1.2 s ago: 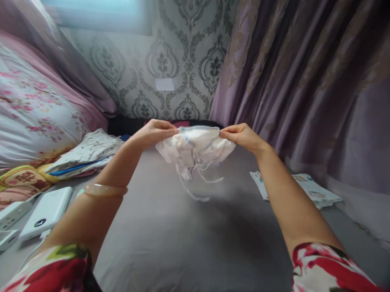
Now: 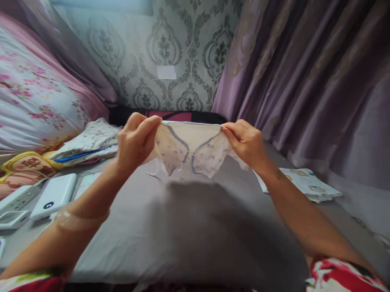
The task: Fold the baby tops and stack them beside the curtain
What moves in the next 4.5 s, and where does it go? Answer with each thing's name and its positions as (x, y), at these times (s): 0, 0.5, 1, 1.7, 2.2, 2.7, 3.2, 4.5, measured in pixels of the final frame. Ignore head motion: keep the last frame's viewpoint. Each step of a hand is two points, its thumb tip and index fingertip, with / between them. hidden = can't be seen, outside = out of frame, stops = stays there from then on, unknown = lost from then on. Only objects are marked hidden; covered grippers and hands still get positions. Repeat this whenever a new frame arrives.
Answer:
white baby top with blue trim: (191, 149) (189, 213) (190, 198) (190, 174) (189, 175) (192, 173) stops
left hand: (159, 127)/(163, 122) (168, 156)/(164, 162) (177, 161)/(174, 164) (179, 148)/(177, 150) (181, 148)/(179, 150) (198, 152)/(200, 152) (206, 157)/(208, 155) (212, 163)/(208, 155)
right hand: (223, 130)/(219, 128) (212, 160)/(212, 165) (204, 165)/(206, 167) (202, 151)/(203, 152) (199, 150)/(199, 151) (228, 162)/(231, 167) (236, 159)/(234, 158) (223, 161)/(225, 157)

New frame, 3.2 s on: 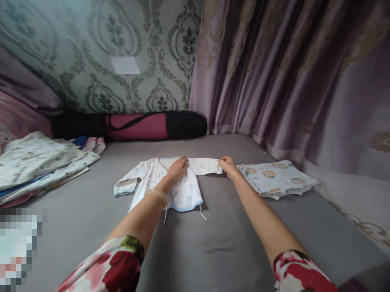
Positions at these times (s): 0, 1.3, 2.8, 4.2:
left hand: (187, 163)/(189, 160) (194, 170)/(190, 160) (110, 178)/(118, 176) (108, 172)/(107, 172)
right hand: (220, 161)/(217, 159) (206, 165)/(208, 159) (166, 164)/(161, 161) (144, 169)/(148, 161)

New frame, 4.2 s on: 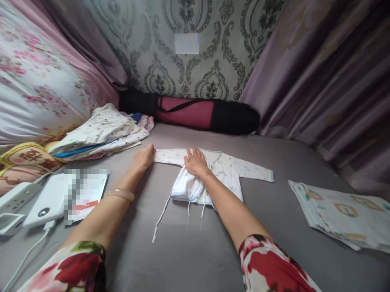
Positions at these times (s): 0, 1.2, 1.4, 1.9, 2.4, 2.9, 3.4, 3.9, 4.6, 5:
white baby top with blue trim: (202, 175) (208, 178) (212, 181) (210, 181) (207, 179) (210, 182) (208, 179) (210, 181) (209, 182) (207, 180)
left hand: (155, 150)/(153, 150) (200, 192)/(199, 187) (188, 185)/(189, 181) (177, 197)/(174, 194) (167, 194)/(171, 185) (174, 193)/(176, 181) (193, 191)/(195, 188) (205, 185)/(207, 188) (206, 203)/(207, 202) (177, 201)/(178, 191)
right hand: (185, 157)/(188, 149) (207, 191)/(208, 190) (223, 184)/(223, 185) (241, 212)/(238, 197) (244, 211)/(242, 196) (245, 213)/(240, 204) (216, 199)/(214, 195) (223, 183)/(218, 182) (211, 187)/(205, 179) (213, 169)/(208, 171)

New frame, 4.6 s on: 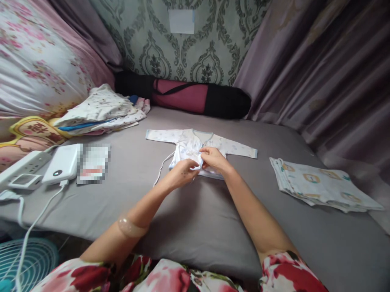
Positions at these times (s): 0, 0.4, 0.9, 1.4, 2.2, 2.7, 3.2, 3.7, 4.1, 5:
left hand: (195, 170)/(197, 170) (171, 168)/(172, 162) (167, 167)/(170, 158) (165, 169)/(170, 169) (176, 154)/(182, 152) (183, 161)/(182, 150) (193, 170)/(194, 158) (191, 185)/(197, 175) (187, 158)/(193, 154) (197, 168)/(198, 173)
right hand: (201, 158)/(197, 152) (203, 145)/(200, 147) (200, 142)/(199, 140) (201, 143)/(198, 141) (200, 137)/(198, 136) (204, 138)/(199, 138) (184, 141)/(188, 136) (191, 136)/(190, 132) (197, 163)/(198, 155) (199, 159)/(198, 154)

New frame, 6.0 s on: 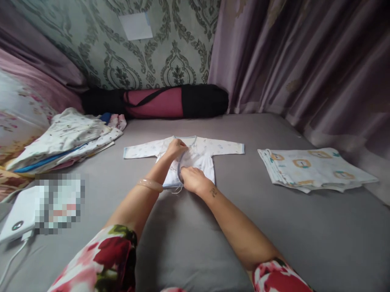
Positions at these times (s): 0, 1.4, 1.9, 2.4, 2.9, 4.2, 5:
left hand: (187, 149)/(186, 150) (185, 183)/(188, 171) (203, 172)/(203, 169) (214, 179)/(207, 162) (215, 180)/(208, 163) (217, 185)/(217, 171) (224, 199)/(216, 178)
right hand: (187, 180)/(182, 177) (215, 183)/(219, 190) (203, 149)/(202, 153) (193, 146)/(191, 145) (196, 146)/(192, 143) (196, 143)/(197, 137) (230, 145)/(228, 139)

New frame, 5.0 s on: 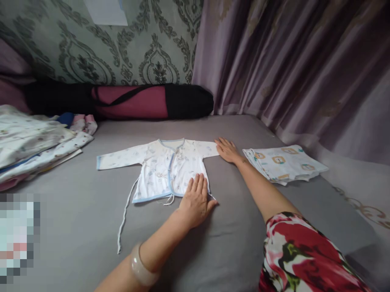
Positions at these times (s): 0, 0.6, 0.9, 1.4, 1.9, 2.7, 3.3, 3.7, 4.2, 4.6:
left hand: (218, 202)/(207, 181) (221, 225)/(219, 209) (162, 178)/(161, 182) (131, 191)/(128, 193) (122, 189)/(128, 187) (140, 168)/(138, 165) (142, 190)/(134, 195) (138, 192)/(133, 194) (138, 198)/(129, 201) (136, 174)/(135, 179)
right hand: (218, 146)/(215, 141) (186, 168)/(190, 155) (173, 173)/(177, 158) (142, 197)/(144, 195) (152, 192)/(144, 192) (151, 194)/(147, 195) (175, 186)/(169, 182) (175, 184)/(170, 185) (177, 187)/(170, 185) (177, 189)/(170, 186)

